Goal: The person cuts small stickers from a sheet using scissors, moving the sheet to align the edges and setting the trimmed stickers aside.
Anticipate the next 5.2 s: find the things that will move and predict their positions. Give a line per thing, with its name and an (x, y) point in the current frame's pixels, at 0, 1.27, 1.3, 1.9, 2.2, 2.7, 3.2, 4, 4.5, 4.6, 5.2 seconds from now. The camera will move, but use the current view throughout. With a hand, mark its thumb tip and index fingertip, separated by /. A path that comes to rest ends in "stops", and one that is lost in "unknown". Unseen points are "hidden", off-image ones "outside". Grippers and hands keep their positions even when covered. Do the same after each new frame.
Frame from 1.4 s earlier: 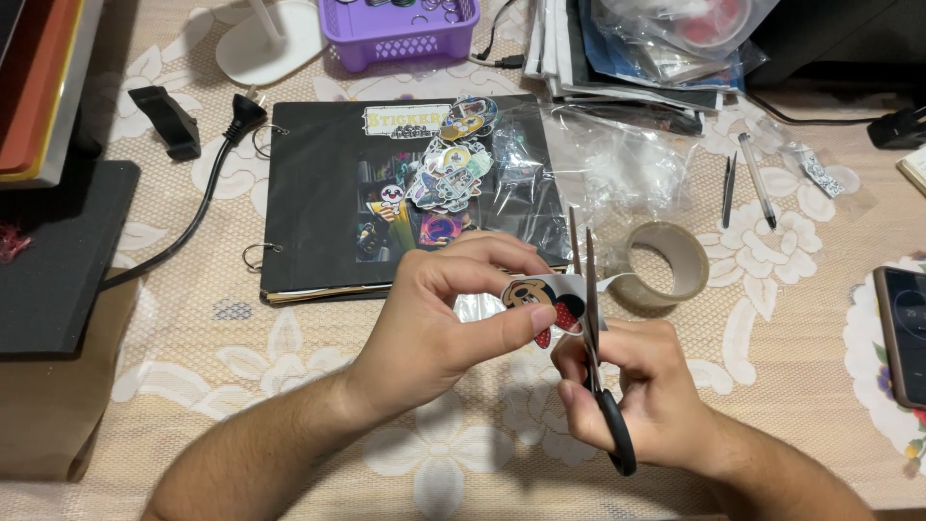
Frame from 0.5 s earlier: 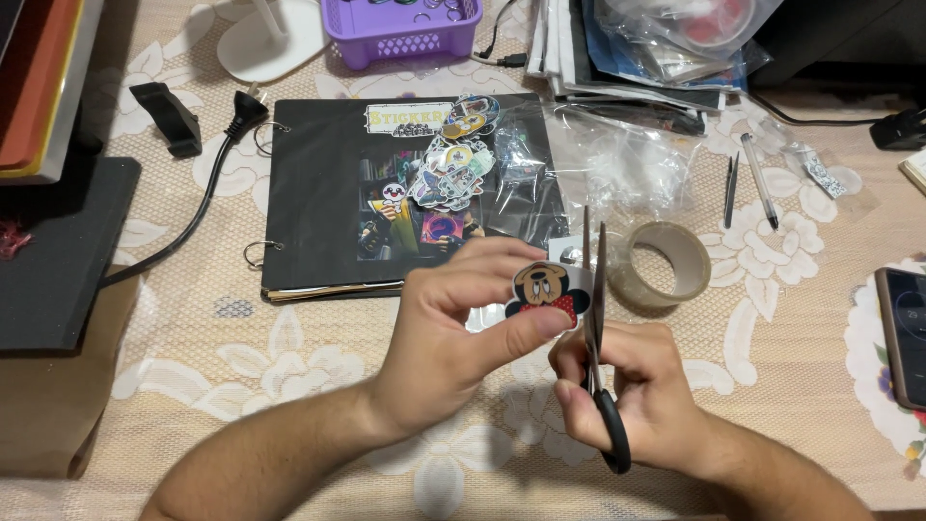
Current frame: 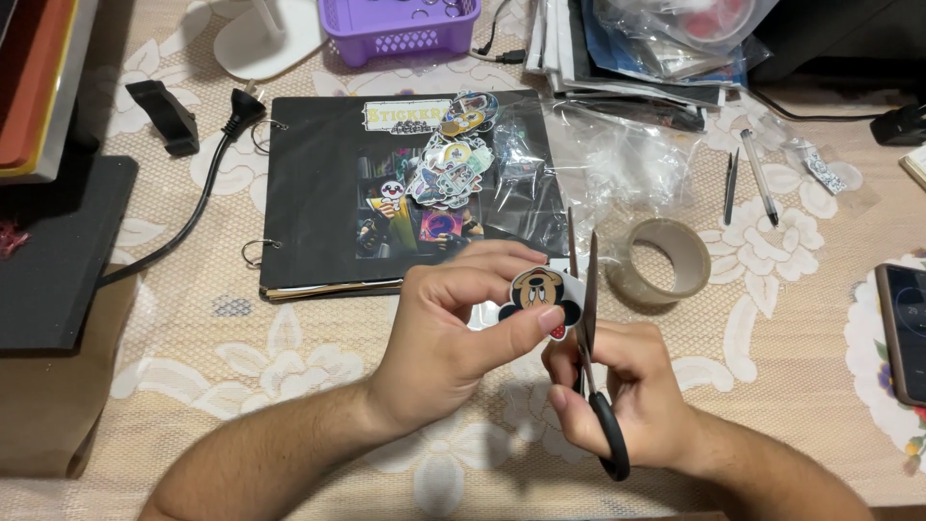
white paper offcut: (566, 272) (566, 268) (566, 268) (561, 271) (568, 259) stops
left hand: (557, 315)/(547, 319) (560, 320)/(552, 323) (559, 320)/(552, 324) (555, 333)/(539, 331) (562, 334)/(557, 320) (561, 324)/(561, 328) (564, 326)/(560, 330) (554, 329)/(547, 326) (551, 331)/(544, 325) (551, 331)/(542, 325) (554, 340)/(520, 344)
right hand: (547, 384)/(571, 395) (550, 381)/(571, 388) (550, 380)/(571, 389) (558, 390)/(574, 398) (561, 386)/(577, 402) (554, 389)/(575, 393) (554, 384)/(571, 382) (559, 390)/(578, 398) (566, 399)/(583, 404) (568, 399)/(582, 404) (563, 399)/(591, 401)

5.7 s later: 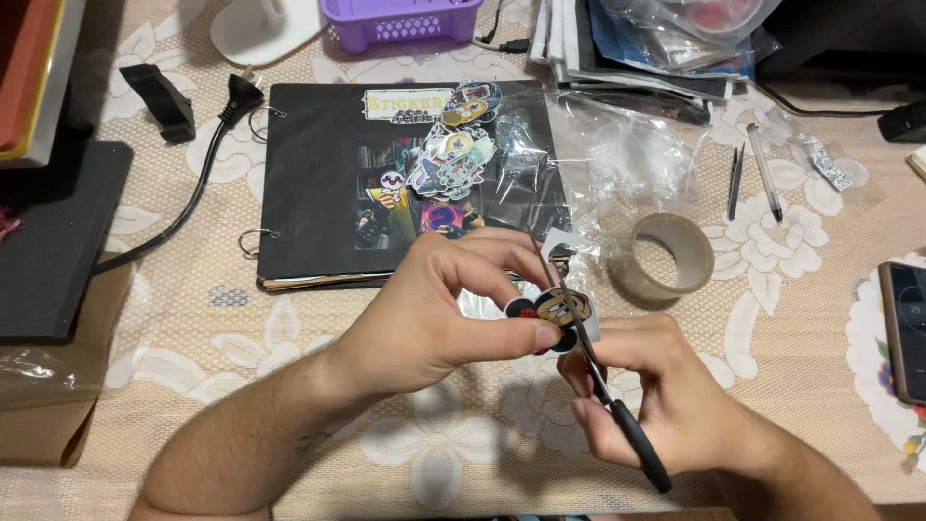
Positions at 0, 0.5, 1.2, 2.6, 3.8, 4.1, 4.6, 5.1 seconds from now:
black-handled scissors: (596, 373) (595, 376) (596, 374) (599, 339) (588, 348) (583, 348) (583, 349) (591, 345)
Minnie Mouse sticker: (553, 314) (555, 323) (558, 323) (567, 298) (556, 312) (555, 311) (555, 310) (564, 309)
left hand: (557, 338)/(525, 340) (558, 349)/(534, 347) (560, 350)/(551, 344) (552, 299)/(552, 286) (554, 303)/(547, 302) (555, 302)/(546, 300) (554, 301)/(547, 300) (560, 301)/(555, 314)
right hand: (573, 399)/(595, 401) (570, 409)/(588, 403) (573, 409)/(600, 407) (551, 372)/(557, 325) (558, 399)/(543, 377) (549, 397)/(539, 376) (547, 391)/(555, 380) (550, 375)/(558, 368)

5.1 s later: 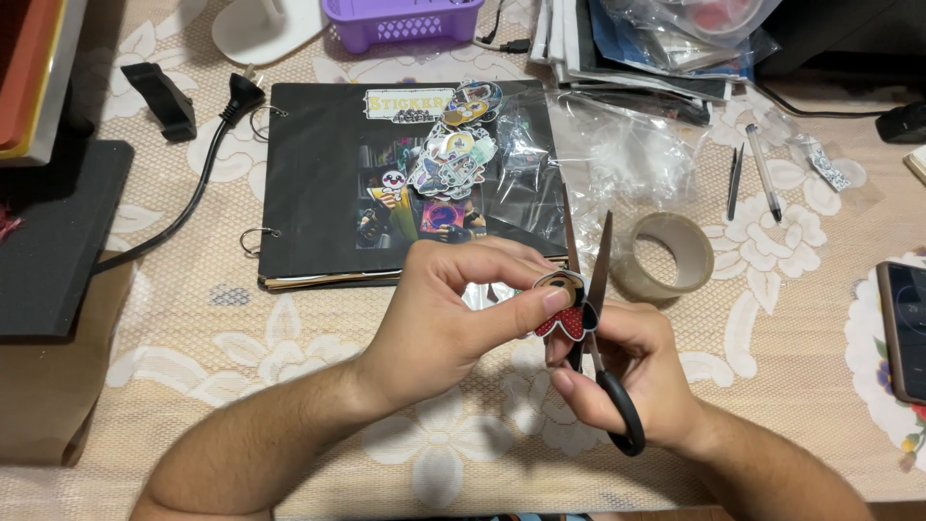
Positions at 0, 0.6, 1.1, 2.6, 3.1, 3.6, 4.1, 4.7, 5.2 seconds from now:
Minnie Mouse sticker: (566, 305) (566, 304) (563, 303) (556, 303) (557, 301) (552, 298) (550, 312) (544, 313) (539, 316)
white paper offcut: hidden hidden hidden hidden hidden (545, 231) (548, 225) (555, 215) (552, 212)
left hand: (562, 298)/(556, 310) (559, 293)/(561, 298) (558, 295)/(553, 290) (556, 287)/(553, 287) (556, 285)/(552, 290) (551, 280)/(554, 280) (556, 297)/(550, 300) (553, 295)/(543, 303) (550, 297)/(540, 305)

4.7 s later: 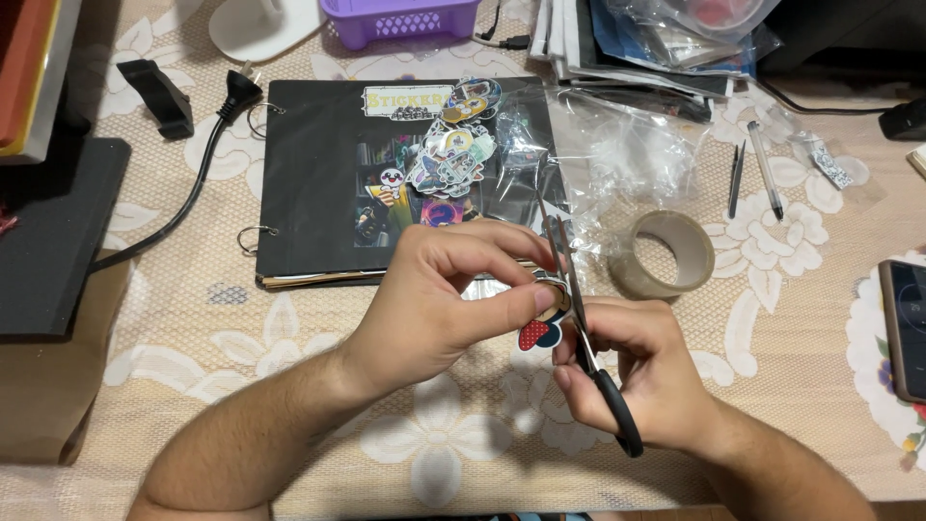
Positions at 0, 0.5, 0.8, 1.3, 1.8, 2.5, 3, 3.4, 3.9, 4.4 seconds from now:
black-handled scissors: (584, 342) (582, 343) (583, 343) (585, 339) (622, 318) (652, 233) (760, 151) (885, 138) (741, 236) (568, 295)
Minnie Mouse sticker: (544, 314) (539, 317) (541, 320) (547, 314) (545, 307) (551, 287) (539, 262) (544, 250) (521, 232) (513, 252)
white paper offcut: (554, 216) (550, 213) (553, 216) (552, 216) (549, 213) (585, 260) (689, 191) (806, 160) (840, 187) (840, 187)
left hand: (553, 296)/(542, 303) (550, 298)/(539, 306) (552, 302)/(542, 310) (555, 298)/(549, 301) (552, 286)/(546, 301) (548, 272)/(551, 273) (526, 249)/(539, 228) (530, 256)/(525, 236) (522, 244)/(527, 225) (508, 257)/(508, 256)
right hand: (556, 366)/(566, 372) (554, 368)/(565, 373) (557, 369)/(566, 372) (558, 364)/(560, 367) (570, 345)/(580, 347) (579, 278)/(603, 276) (679, 188)/(701, 181) (821, 169)/(839, 163) (696, 228)/(713, 229) (541, 342)/(551, 281)

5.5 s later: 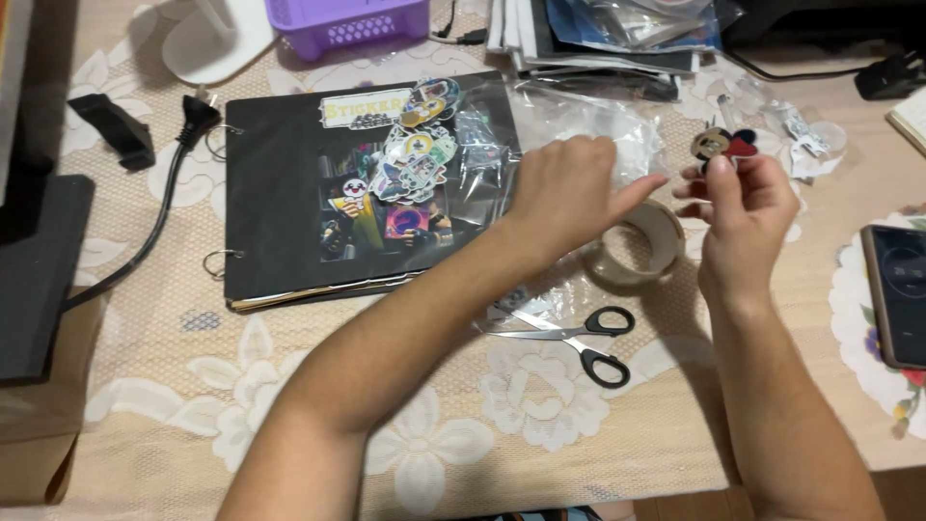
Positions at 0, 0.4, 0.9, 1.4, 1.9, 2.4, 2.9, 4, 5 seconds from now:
black-handled scissors: (570, 336) (570, 336) (570, 336) (570, 336) (566, 337) (569, 338) (653, 330) (664, 330) (664, 330)
Minnie Mouse sticker: (722, 148) (706, 154) (546, 135) (442, 95) (432, 98) stops
small clear plastic bag: (524, 304) (524, 304) (524, 304) (524, 304) (524, 304) (477, 322) (474, 331) (518, 311) (477, 303)
sticker sheet with green cartoon figure: (514, 304) (514, 304) (514, 304) (514, 304) (514, 304) (498, 319) (476, 336) (503, 325) (462, 305)
large clear bag of stickers: (528, 145) (534, 143) (512, 147) (510, 149) (529, 153) stops
left hand: (666, 180)/(598, 192) (616, 145)/(599, 158) (618, 156)/(598, 167) (641, 170)/(592, 179) (485, 319)/(479, 311) (471, 366)/(487, 322) (452, 381)/(450, 357) (440, 333)/(455, 287) (422, 294)/(425, 299)
right hand: (717, 157)/(714, 166) (704, 163)/(701, 173) (567, 155)/(559, 149) (466, 140)/(458, 80) (589, 347)/(581, 326) (558, 357)/(529, 338) (551, 341)/(558, 302) (572, 273)/(590, 267) (563, 278)/(558, 286)

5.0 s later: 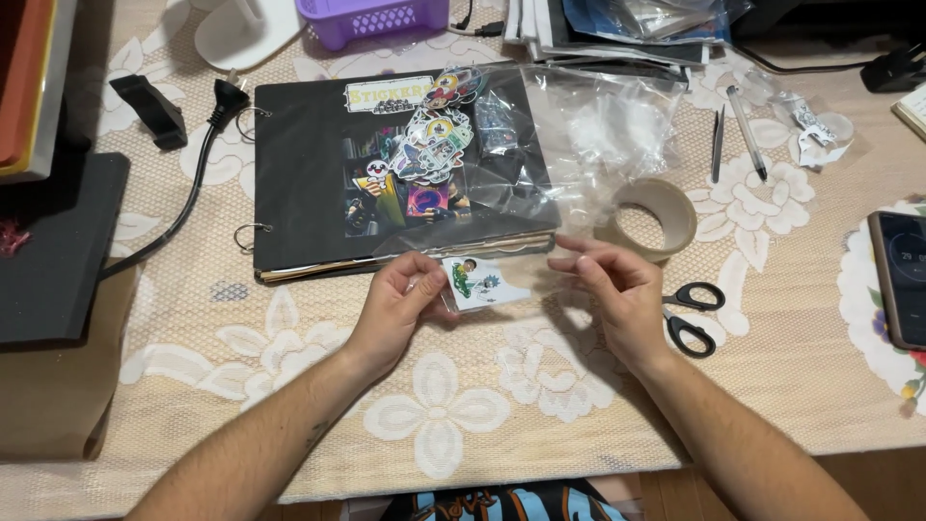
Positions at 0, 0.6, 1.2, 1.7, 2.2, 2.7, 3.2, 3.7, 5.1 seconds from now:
small clear plastic bag: (499, 271) (504, 257) (575, 212) (592, 242) (567, 253) (519, 278) (515, 277) (495, 298) (488, 294)
sticker sheet with green cartoon figure: (480, 282) (485, 265) (521, 217) (546, 244) (540, 265) (503, 289) (519, 282) (574, 277) (572, 290)
smartphone: (903, 278) (903, 278) (903, 278) (903, 278) (903, 278) (903, 278) (903, 278) (903, 278) (830, 231)
left hand: (442, 271)/(444, 277) (437, 221)/(445, 236) (494, 193)/(479, 176) (526, 224)/(513, 207) (522, 261)/(508, 235) (487, 282)/(471, 256) (477, 277)/(464, 254) (457, 345)/(460, 296) (490, 332)/(488, 281)
right hand: (578, 255)/(573, 263) (567, 280)/(563, 271) (608, 278)/(586, 266) (578, 262)/(572, 252) (555, 277)/(553, 268) (527, 284)/(529, 276) (535, 284)/(541, 277) (581, 272)/(579, 247) (795, 252)/(885, 233)

